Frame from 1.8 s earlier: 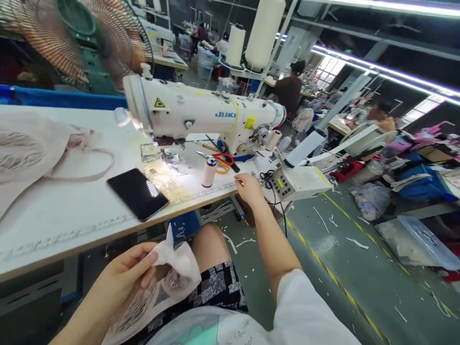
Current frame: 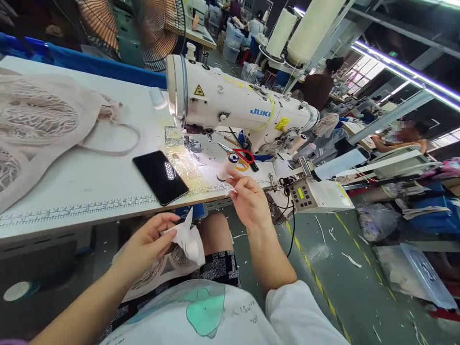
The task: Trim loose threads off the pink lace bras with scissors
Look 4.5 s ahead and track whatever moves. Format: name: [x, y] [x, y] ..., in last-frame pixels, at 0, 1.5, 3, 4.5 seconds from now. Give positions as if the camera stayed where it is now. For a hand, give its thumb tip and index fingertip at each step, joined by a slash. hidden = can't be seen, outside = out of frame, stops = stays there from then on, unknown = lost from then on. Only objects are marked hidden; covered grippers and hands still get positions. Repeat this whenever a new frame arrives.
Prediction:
pink lace bra: [171, 259] [186, 264] [191, 255] [167, 275]
left hand: [181, 227]/[180, 220] [225, 258]/[221, 260] [221, 241]/[217, 247] [168, 282]/[174, 265]
right hand: [239, 185]/[242, 190] [221, 206]/[224, 213] [249, 198]/[254, 204] [187, 258]/[186, 263]

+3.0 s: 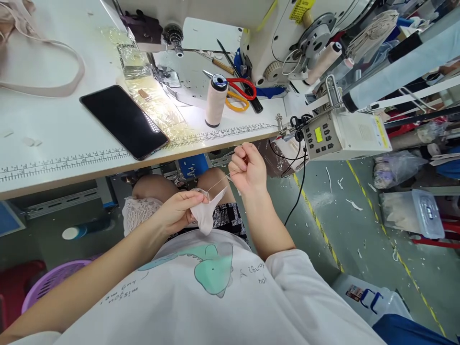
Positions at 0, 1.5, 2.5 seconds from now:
pink lace bra: [172, 213] [150, 232] [131, 195]
left hand: [207, 197]/[206, 203] [152, 238]/[158, 222] [141, 154]/[145, 163]
right hand: [242, 144]/[248, 152] [169, 215]/[169, 220] [160, 135]/[159, 142]

